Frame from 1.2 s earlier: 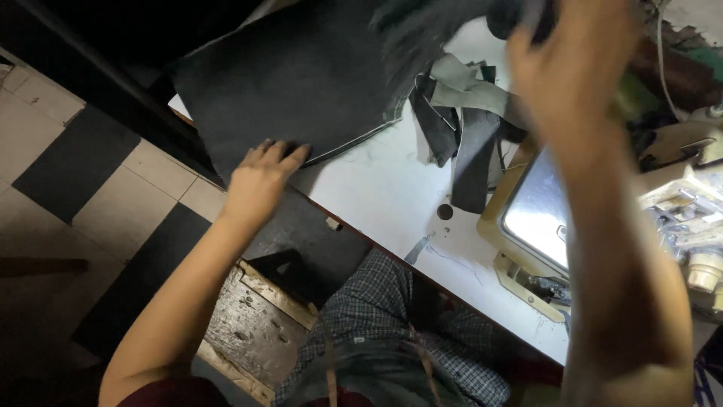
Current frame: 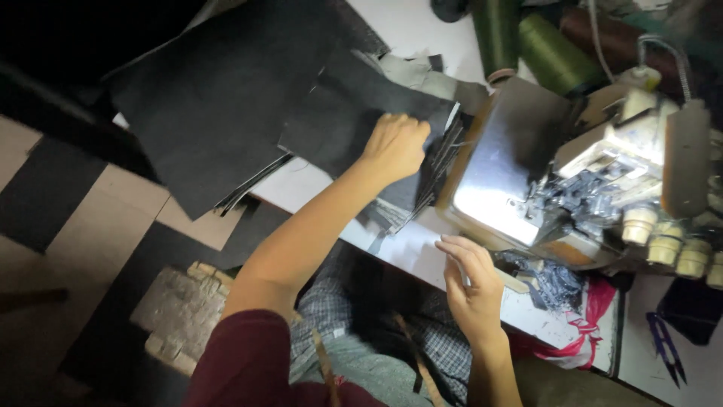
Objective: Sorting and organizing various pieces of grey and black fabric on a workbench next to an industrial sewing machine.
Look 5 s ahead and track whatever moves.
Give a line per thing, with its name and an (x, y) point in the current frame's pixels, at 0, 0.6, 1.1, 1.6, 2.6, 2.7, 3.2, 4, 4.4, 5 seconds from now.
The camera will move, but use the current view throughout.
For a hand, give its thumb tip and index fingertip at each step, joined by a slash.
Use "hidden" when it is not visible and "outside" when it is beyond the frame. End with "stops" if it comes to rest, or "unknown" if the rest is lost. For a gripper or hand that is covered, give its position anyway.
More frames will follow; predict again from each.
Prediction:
dark square fabric piece: (364, 122) (361, 149) (360, 143) (360, 148) (460, 230) (458, 230) (477, 223) (483, 212) (483, 195) (505, 135)
beige gooseneck sewing lamp: (686, 158) (664, 143) (613, 141) stops
left hand: (413, 147)/(412, 140) (413, 150)/(408, 137) (407, 146)/(409, 147) (406, 154)/(404, 137) (492, 235)/(517, 219) (491, 230)/(518, 216) (510, 216)/(529, 200) (512, 248)/(528, 232) (515, 239)/(527, 198) (539, 174)/(545, 128)
right hand: (453, 261)/(442, 247) (685, 201)/(623, 160) (532, 271)/(537, 254) (431, 270)/(429, 252) (481, 295)/(488, 272) (481, 296)/(515, 266) (503, 290)/(508, 268) (504, 282)/(507, 263) (506, 274)/(509, 257) (531, 235)/(538, 220)

